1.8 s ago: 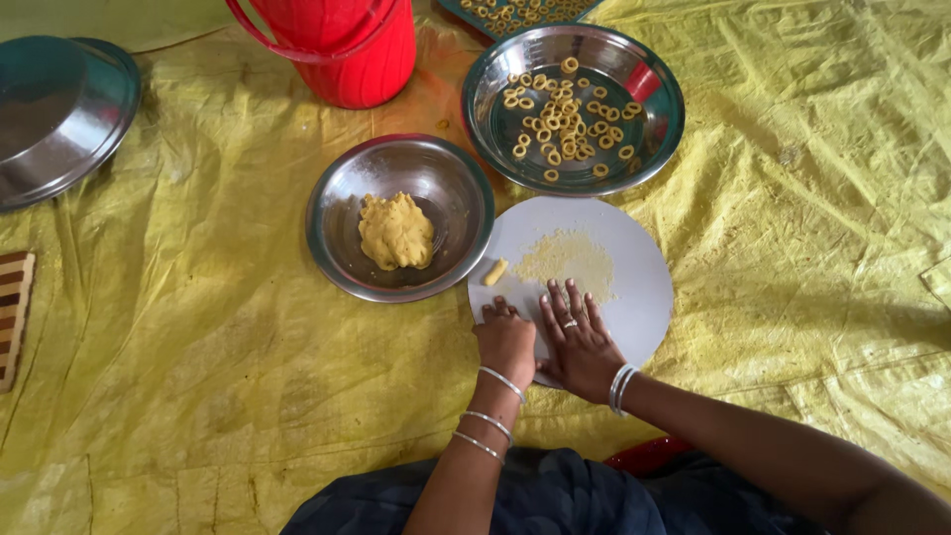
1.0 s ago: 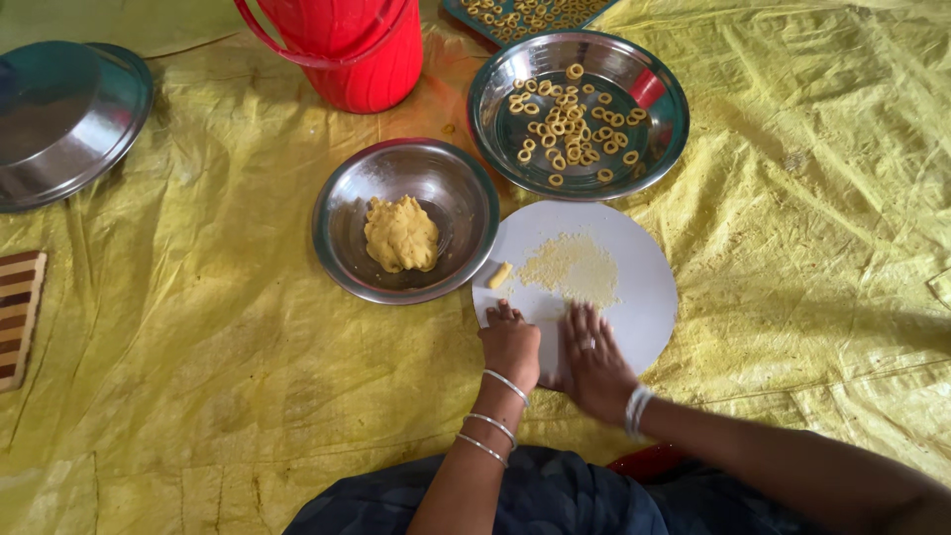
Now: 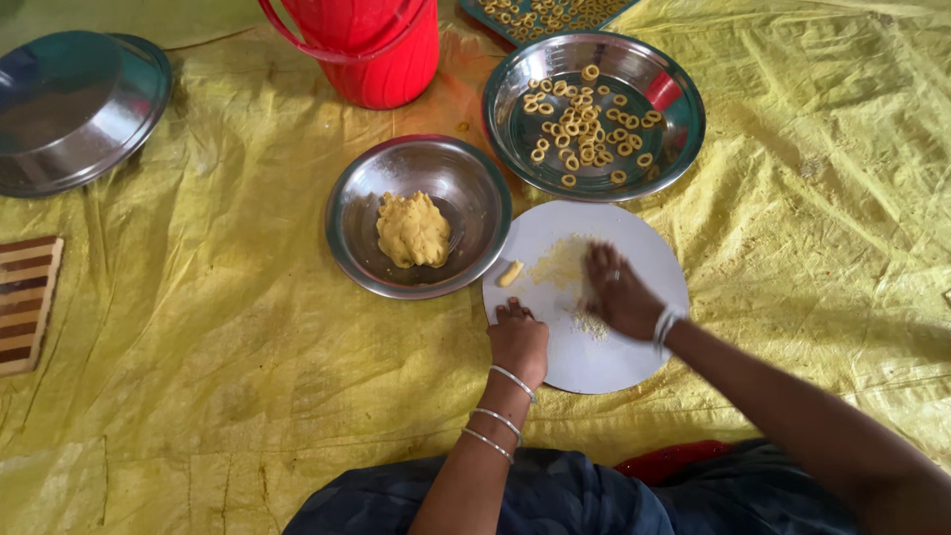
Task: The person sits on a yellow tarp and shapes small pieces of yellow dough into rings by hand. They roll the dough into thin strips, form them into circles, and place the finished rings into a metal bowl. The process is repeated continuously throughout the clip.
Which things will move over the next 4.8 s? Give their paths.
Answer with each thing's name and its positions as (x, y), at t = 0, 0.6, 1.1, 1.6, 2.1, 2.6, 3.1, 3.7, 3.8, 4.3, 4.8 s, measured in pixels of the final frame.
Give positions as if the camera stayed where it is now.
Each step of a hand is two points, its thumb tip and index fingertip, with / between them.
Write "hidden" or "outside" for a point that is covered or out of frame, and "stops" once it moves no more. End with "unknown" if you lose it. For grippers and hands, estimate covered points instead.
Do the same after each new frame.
left hand: (526, 341)/(524, 319) (526, 341)/(520, 312) (530, 347)/(524, 319) (526, 344)/(523, 319) (526, 339)/(521, 313) (542, 330)/(539, 326) (560, 309)/(564, 305) (579, 313)/(581, 310) (578, 309)/(581, 311) (585, 315)/(585, 320) (585, 325)/(580, 303)
right hand: (581, 305)/(591, 250) (569, 277)/(594, 229) (548, 317)/(569, 261) (552, 386)/(566, 321) (561, 306)/(586, 251) (621, 321)/(622, 309) (591, 332)/(592, 324) (611, 316)/(602, 304) (607, 318)/(600, 300) (601, 319)/(610, 290) (602, 323)/(603, 298)

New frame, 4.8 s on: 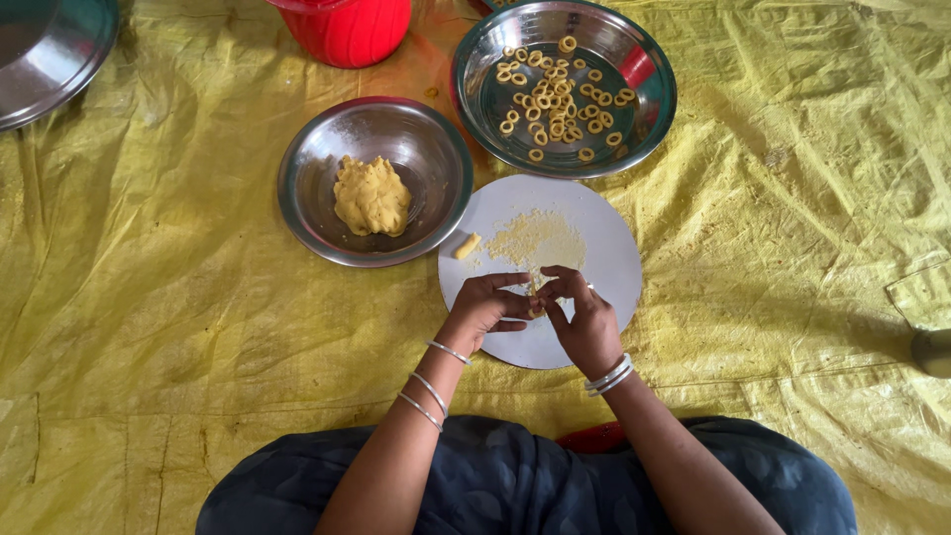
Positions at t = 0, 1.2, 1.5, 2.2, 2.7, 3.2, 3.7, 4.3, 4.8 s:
thin yellow dough strip / ring: (536, 306) (524, 311) (565, 173) hidden hidden hidden hidden hidden hidden
small yellow dough roll: (467, 245) (467, 245) (469, 244) (475, 241) (567, 289) (555, 288) hidden hidden hidden
left hand: (530, 301)/(529, 279) (530, 303)/(527, 285) (561, 160)/(556, 164) (469, 254)/(470, 239) (551, 289)/(557, 283) (533, 274)/(525, 283) (592, 225)/(561, 175) (587, 294)/(557, 240) (575, 327)/(563, 263)
right hand: (545, 299)/(547, 275) (566, 287)/(556, 289) (558, 291)/(550, 293) (573, 273)/(567, 269) (612, 260)/(611, 247) (612, 260)/(611, 249) (615, 258)/(614, 247) (610, 260)/(609, 249) (619, 264)/(621, 252)

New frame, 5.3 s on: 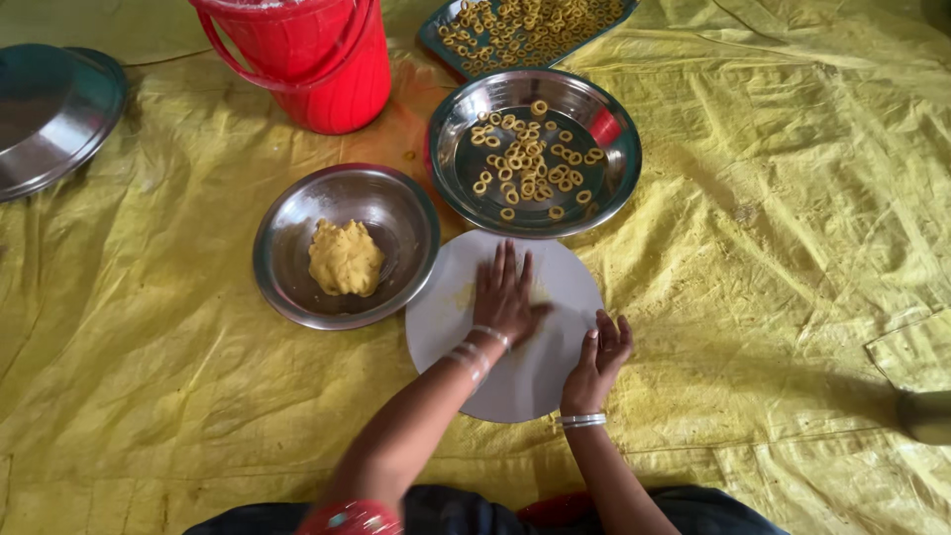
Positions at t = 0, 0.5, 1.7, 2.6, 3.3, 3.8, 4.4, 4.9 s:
small yellow dough roll: hidden (482, 359) hidden hidden (474, 338) (471, 309) (501, 300) (493, 362)
left hand: (555, 305)/(525, 251) (543, 410)/(524, 346) (545, 287)/(507, 232) (534, 289)/(502, 246) (547, 349)/(526, 292) (552, 291)/(518, 243) (517, 269)/(483, 218) (529, 392)/(497, 334)
right hand: (594, 333)/(621, 317) (589, 331)/(611, 312) (587, 332)/(605, 310) (577, 328)/(595, 306) stops

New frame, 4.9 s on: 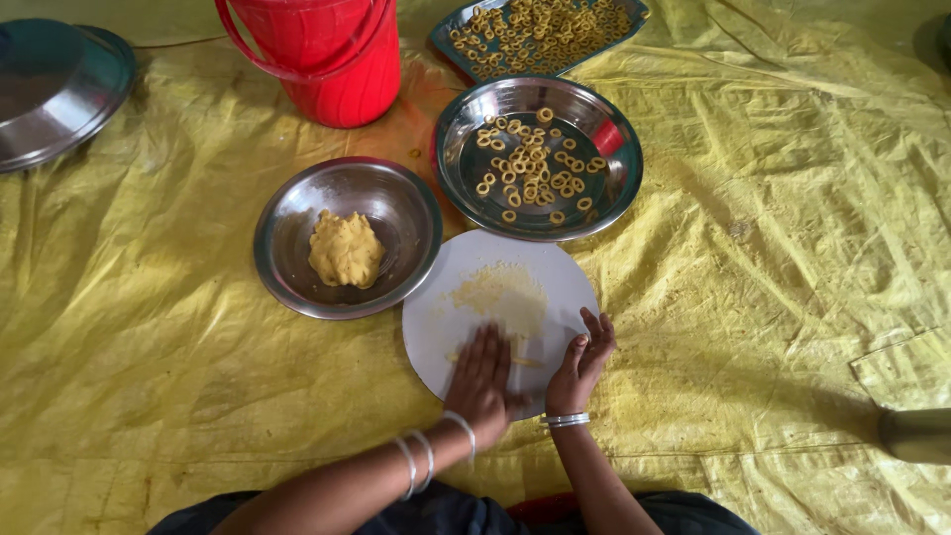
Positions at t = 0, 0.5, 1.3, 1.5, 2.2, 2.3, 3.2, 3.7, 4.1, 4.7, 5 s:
small yellow dough roll: (499, 358) (440, 358) stops
left hand: (532, 391)/(504, 331) (475, 368)/(452, 339) (517, 452)/(513, 420) (511, 454)/(501, 424) (487, 357)/(481, 348) (489, 356)/(488, 346) (418, 316)/(417, 317) (441, 338)/(447, 319) (516, 368)/(475, 315) (501, 366)/(492, 308) (499, 366)/(491, 311)
right hand: (585, 332)/(603, 312) (600, 325)/(643, 312) (578, 444)/(704, 428) (570, 450)/(681, 471) (515, 359)/(557, 304) (522, 357)/(560, 305) (591, 328)/(564, 299) (647, 353)/(567, 290) (623, 351)/(535, 296) (583, 363)/(501, 304) (571, 367)/(497, 305)

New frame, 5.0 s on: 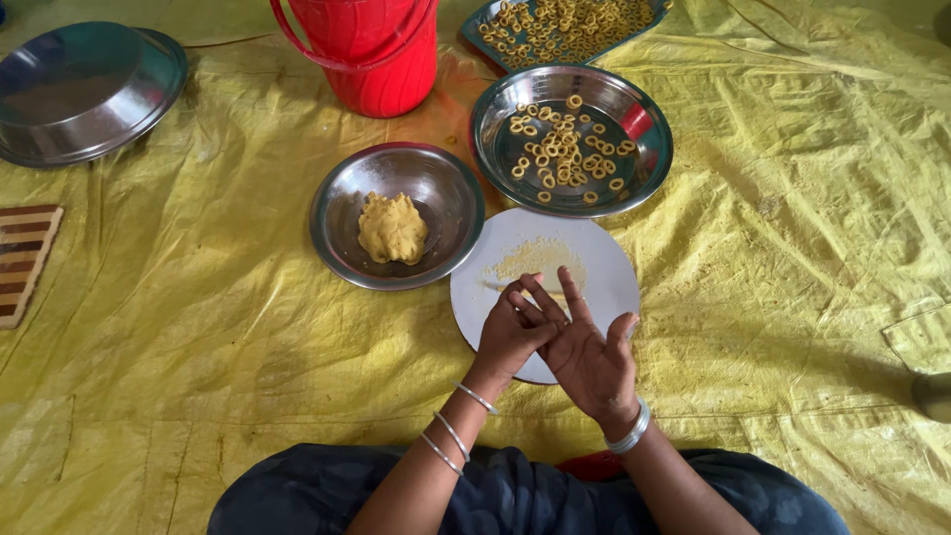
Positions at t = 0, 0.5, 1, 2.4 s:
left hand: (555, 327)/(543, 278) (551, 320)/(530, 291) (546, 326)/(551, 305) (484, 338)/(497, 336)
right hand: (643, 309)/(557, 266) (629, 312)/(544, 278) (643, 303)/(548, 275) (551, 331)/(492, 316)

